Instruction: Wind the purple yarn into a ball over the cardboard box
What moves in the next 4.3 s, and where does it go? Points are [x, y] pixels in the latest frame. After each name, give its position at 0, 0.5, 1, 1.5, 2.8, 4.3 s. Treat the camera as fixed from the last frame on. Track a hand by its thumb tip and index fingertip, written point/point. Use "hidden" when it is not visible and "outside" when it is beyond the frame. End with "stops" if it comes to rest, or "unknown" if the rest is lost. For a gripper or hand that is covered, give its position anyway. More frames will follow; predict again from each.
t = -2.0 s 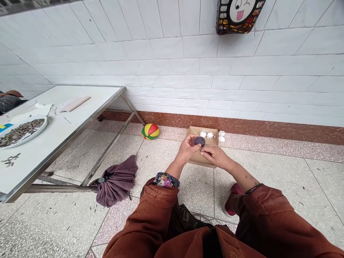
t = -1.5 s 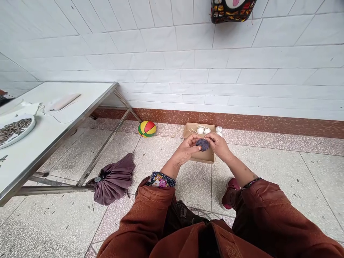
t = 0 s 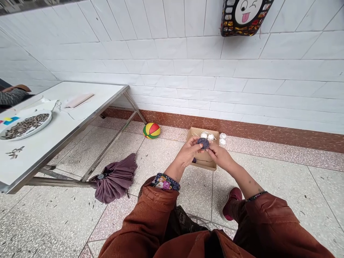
purple yarn ball: [203, 143] [207, 153] [200, 147] [200, 144] [202, 146] [198, 143]
left hand: [204, 145]/[201, 140] [210, 158]/[207, 148] [203, 151]/[199, 143] [201, 147]/[198, 140] [201, 149]/[199, 141] [200, 145]/[198, 140]
right hand: [207, 151]/[206, 152] [211, 143]/[210, 146] [204, 153]/[204, 156] [203, 150]/[204, 153] [204, 148]/[203, 152] [200, 153]/[200, 156]

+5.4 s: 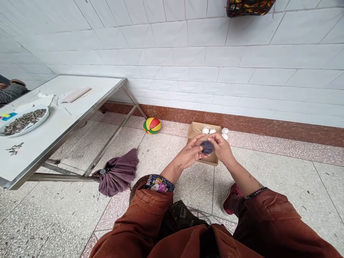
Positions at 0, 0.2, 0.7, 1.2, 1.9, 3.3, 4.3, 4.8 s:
purple yarn ball: [207, 147] [206, 146] [196, 138] [206, 147] [200, 143] [207, 147] [205, 146] [203, 141]
left hand: [205, 148]/[207, 136] [204, 147]/[208, 139] [197, 140]/[196, 134] [205, 149]/[205, 137] [201, 144]/[199, 139] [204, 148]/[206, 140] [209, 148]/[209, 140] [203, 144]/[202, 138]
right hand: [207, 138]/[209, 141] [207, 139]/[207, 142] [202, 149]/[202, 151] [208, 139]/[208, 143] [204, 147]/[203, 149] [208, 142]/[208, 145] stops

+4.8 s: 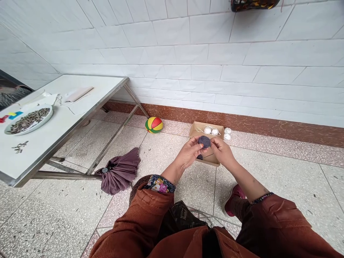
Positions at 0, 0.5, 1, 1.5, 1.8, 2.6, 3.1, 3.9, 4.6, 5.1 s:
purple yarn ball: [204, 142] [208, 150] [200, 144] [197, 142] [205, 154] [210, 150] [206, 150] [206, 148] [202, 138] [201, 129]
left hand: [204, 145]/[203, 139] [210, 155]/[208, 146] [203, 149]/[200, 140] [200, 147]/[198, 138] [207, 161]/[207, 139] [210, 158]/[210, 137] [209, 158]/[207, 136] [208, 155]/[207, 142] [207, 142]/[203, 134] [203, 129]/[203, 125]
right hand: [209, 143]/[209, 146] [210, 142]/[210, 145] [204, 151]/[204, 154] [202, 148]/[204, 152] [207, 144]/[208, 146] [210, 141]/[211, 144] [210, 144]/[210, 147] [211, 143]/[210, 146] [205, 143]/[206, 146] [207, 132]/[208, 136]

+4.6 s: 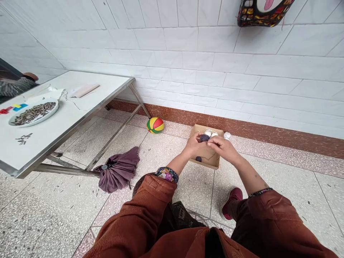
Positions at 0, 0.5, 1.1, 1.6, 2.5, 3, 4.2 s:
purple yarn ball: [204, 139] [205, 131] [218, 142] [209, 135] [214, 142] [214, 133] [217, 142]
left hand: [210, 143]/[206, 136] [206, 130]/[207, 127] [218, 148]/[219, 129] [216, 137]/[209, 133] [216, 144]/[215, 138] [214, 135]/[215, 130] [218, 148]/[220, 132]
right hand: [208, 143]/[208, 146] [209, 134]/[211, 138] [217, 132]/[217, 135] [215, 140]/[214, 143] [215, 136]/[215, 139] [216, 135]/[218, 140] [222, 134]/[221, 137]

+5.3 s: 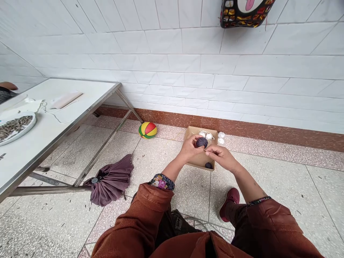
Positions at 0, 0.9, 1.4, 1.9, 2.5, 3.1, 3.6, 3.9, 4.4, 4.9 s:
purple yarn ball: [202, 143] [206, 149] [202, 143] [208, 147] [208, 148] [209, 148] [210, 152] [206, 143] [210, 152] [200, 143]
left hand: [205, 148]/[204, 139] [209, 154]/[206, 143] [205, 146]/[203, 138] [210, 153]/[207, 136] [209, 155]/[208, 135] [209, 155]/[208, 134] [210, 159]/[211, 137] [207, 148]/[203, 132] [209, 159]/[211, 138] [203, 149]/[199, 132]
right hand: [205, 153]/[206, 156] [209, 147]/[209, 150] [205, 150]/[206, 154] [208, 146]/[209, 149] [209, 146]/[210, 150] [210, 144]/[210, 148] [211, 143]/[211, 147] [207, 147]/[207, 150] [211, 141]/[211, 145] [205, 151]/[205, 154]

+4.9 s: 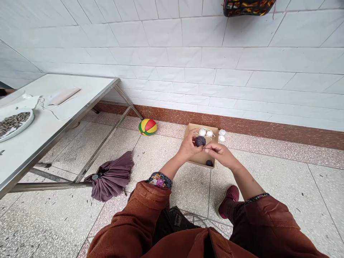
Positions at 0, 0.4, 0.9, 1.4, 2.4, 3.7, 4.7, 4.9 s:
purple yarn ball: [200, 141] [210, 147] [208, 150] [200, 140] [205, 142] [206, 151] [201, 139] [201, 145]
left hand: [203, 147]/[199, 130] [211, 154]/[209, 134] [210, 157]/[208, 136] [204, 144]/[200, 136] [206, 146]/[207, 139] [207, 155]/[207, 138] [202, 143]/[201, 132] [205, 150]/[202, 136]
right hand: [205, 150]/[205, 153] [210, 141]/[210, 145] [212, 140]/[212, 144] [202, 152]/[203, 155] [207, 145]/[209, 148] [209, 143]/[209, 146] [202, 148]/[203, 151] [204, 147]/[204, 150]

